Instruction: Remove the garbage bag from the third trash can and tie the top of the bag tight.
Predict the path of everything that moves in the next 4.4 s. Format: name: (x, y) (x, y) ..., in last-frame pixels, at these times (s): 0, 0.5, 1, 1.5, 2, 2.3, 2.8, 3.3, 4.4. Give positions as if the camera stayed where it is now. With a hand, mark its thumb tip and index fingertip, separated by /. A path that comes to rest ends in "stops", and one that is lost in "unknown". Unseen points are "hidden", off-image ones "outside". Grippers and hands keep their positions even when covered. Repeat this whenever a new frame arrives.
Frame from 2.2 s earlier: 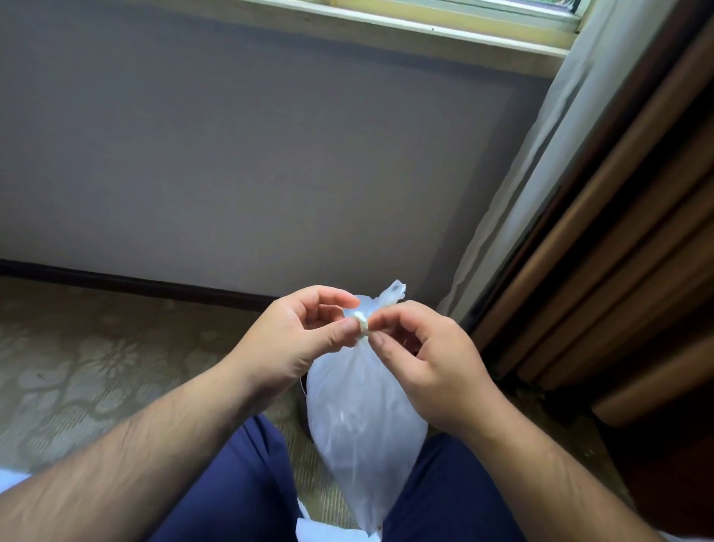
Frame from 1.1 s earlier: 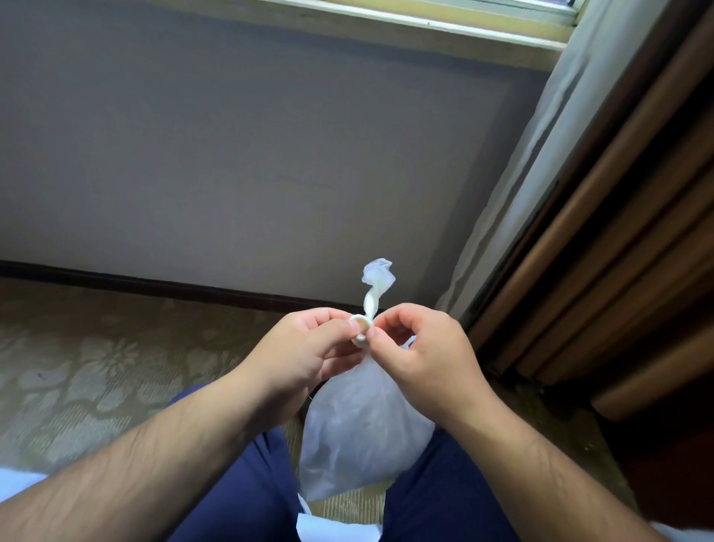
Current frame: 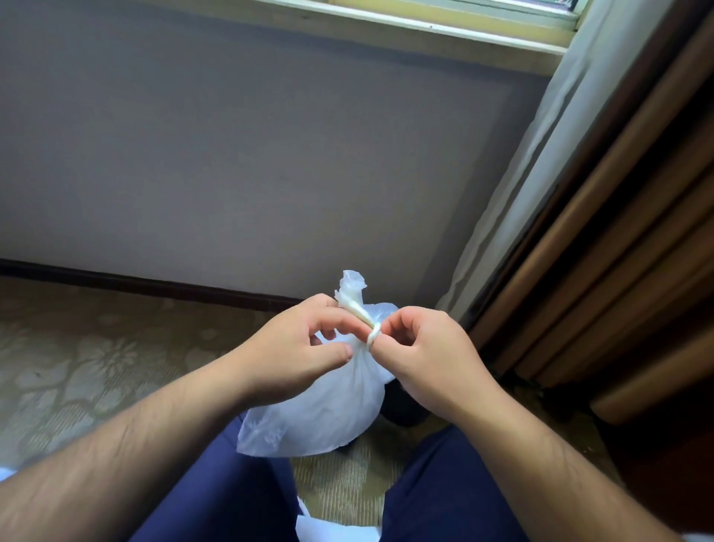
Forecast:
knotted translucent garbage bag: (329, 397) (343, 401) (317, 405) (319, 402) (290, 404) (291, 394) (328, 359) (335, 304) outside
left hand: (354, 350)/(381, 344) (378, 343)/(374, 338) (360, 322)/(355, 341) (353, 306)/(346, 326) (331, 317)/(323, 340) (331, 300)/(323, 326) (352, 320)/(333, 326) (330, 303)/(345, 301) outside
right hand: (374, 335)/(382, 352) (370, 330)/(374, 346) (391, 328)/(405, 344) (412, 323)/(413, 333) (390, 331)/(392, 347) (392, 314)/(384, 333) (381, 311)/(368, 324) (371, 286)/(371, 292) outside

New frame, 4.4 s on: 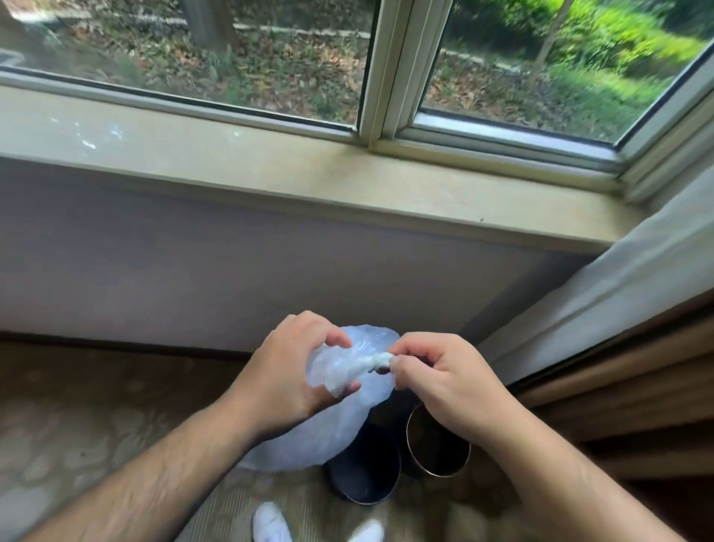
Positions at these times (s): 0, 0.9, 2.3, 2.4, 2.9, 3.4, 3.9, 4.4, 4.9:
knotted translucent garbage bag: (331, 408) (148, 432) outside outside hidden hidden hidden hidden hidden
left hand: (361, 384)/(348, 350) (182, 349)/(200, 330) outside outside unknown
right hand: (397, 366)/(385, 383) (209, 303)/(182, 317) outside outside unknown

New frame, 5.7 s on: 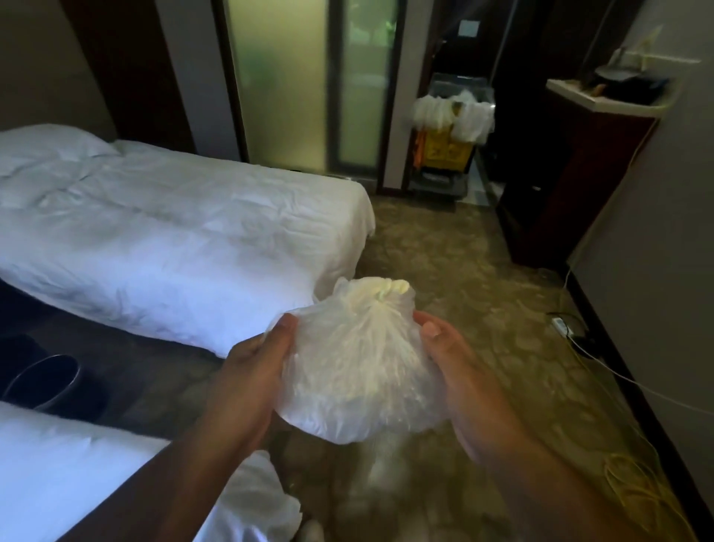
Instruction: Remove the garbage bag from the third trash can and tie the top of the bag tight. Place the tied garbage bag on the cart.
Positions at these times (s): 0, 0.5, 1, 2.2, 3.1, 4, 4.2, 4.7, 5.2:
knotted translucent garbage bag: (359, 363) (379, 236) (395, 186) (427, 143) (444, 117) (459, 101) (456, 96) (450, 90) (447, 107)
left hand: (285, 313)/(301, 331) (336, 180)/(346, 198) (378, 140)/(378, 147) (414, 105)/(415, 110) (439, 85)/(441, 90) (465, 74)/(461, 78) (463, 72)/(458, 69) (451, 79)/(448, 68) (443, 93)/(441, 88)
right hand: (425, 321)/(406, 310) (426, 173)/(418, 192) (427, 140)/(424, 145) (448, 114)/(445, 117) (456, 90)/(456, 94) (469, 82)/(471, 82) (467, 82)/(467, 81) (457, 78)/(459, 73) (454, 92)/(457, 88)

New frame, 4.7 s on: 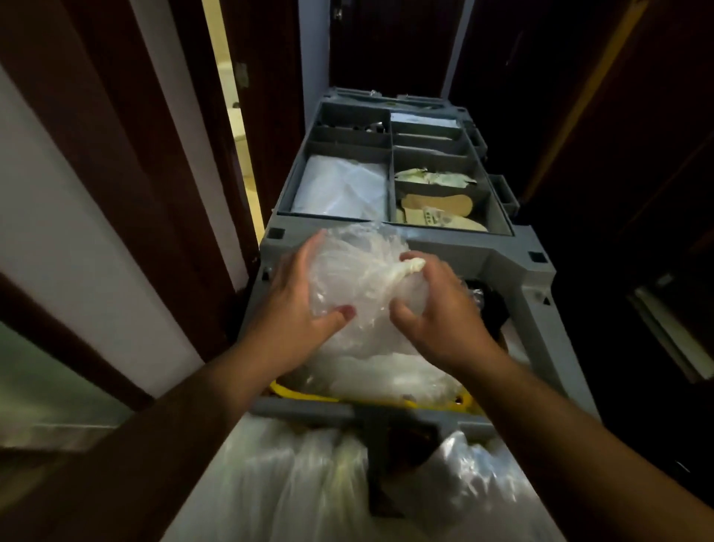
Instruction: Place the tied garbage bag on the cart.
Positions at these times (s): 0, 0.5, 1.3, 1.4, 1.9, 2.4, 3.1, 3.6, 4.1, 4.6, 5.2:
knotted translucent garbage bag: (363, 288) (359, 329) (354, 311) (354, 311) (354, 311) (354, 311) hidden hidden hidden hidden hidden
new translucent garbage bag: (344, 483) (344, 483) (356, 509) (369, 528) outside hidden hidden hidden hidden hidden hidden
left hand: (355, 308)/(322, 229) (321, 339)/(312, 289) outside/(285, 513) outside/(277, 532) outside unknown
right hand: (391, 301)/(400, 256) (381, 335)/(395, 293) (355, 521)/(358, 527) (367, 520)/(371, 514) outside unknown

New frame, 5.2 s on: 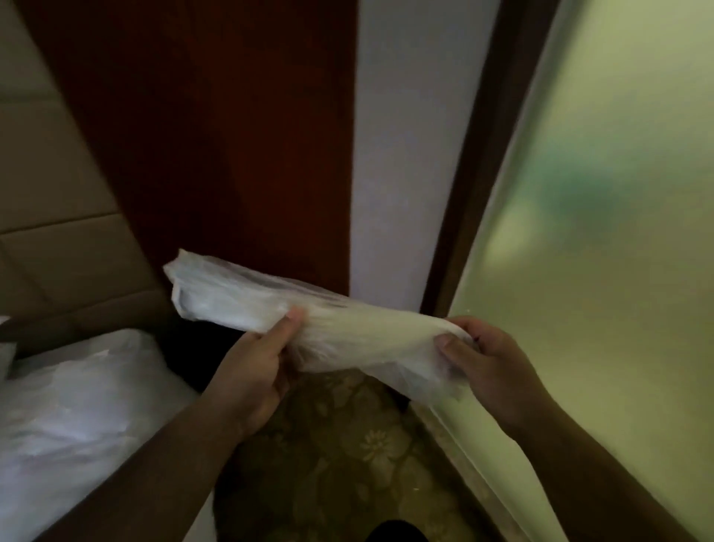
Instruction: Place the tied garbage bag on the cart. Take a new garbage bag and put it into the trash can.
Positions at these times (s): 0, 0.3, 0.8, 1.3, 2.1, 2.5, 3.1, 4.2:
new translucent garbage bag: (324, 327) (400, 291) (436, 381) (388, 497) outside outside outside outside
left hand: (299, 310)/(312, 312) (384, 269)/(390, 271) (432, 362)/(444, 371) (390, 473)/(395, 482) outside outside outside (410, 535)/(401, 541)
right hand: (441, 336)/(431, 333) (501, 331)/(491, 328) (508, 448)/(499, 446) outside outside outside outside outside

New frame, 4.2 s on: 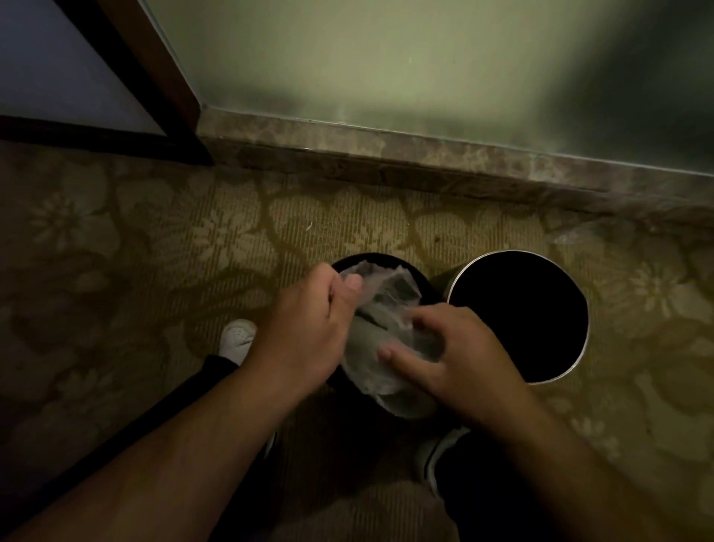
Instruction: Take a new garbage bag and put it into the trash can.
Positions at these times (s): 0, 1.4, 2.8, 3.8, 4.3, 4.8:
new translucent garbage bag: (382, 333) (381, 368) (366, 325) (367, 342) (366, 331) (371, 332)
left hand: (357, 275)/(350, 304) (393, 354)/(355, 390) (353, 296)/(336, 250) (313, 316)/(302, 311) (325, 321)/(316, 316) (317, 310)/(284, 309)
right hand: (380, 354)/(390, 328) (441, 296)/(423, 304) (392, 296)/(400, 274) (400, 361)/(404, 378) (414, 325)/(406, 333) (477, 361)/(467, 355)

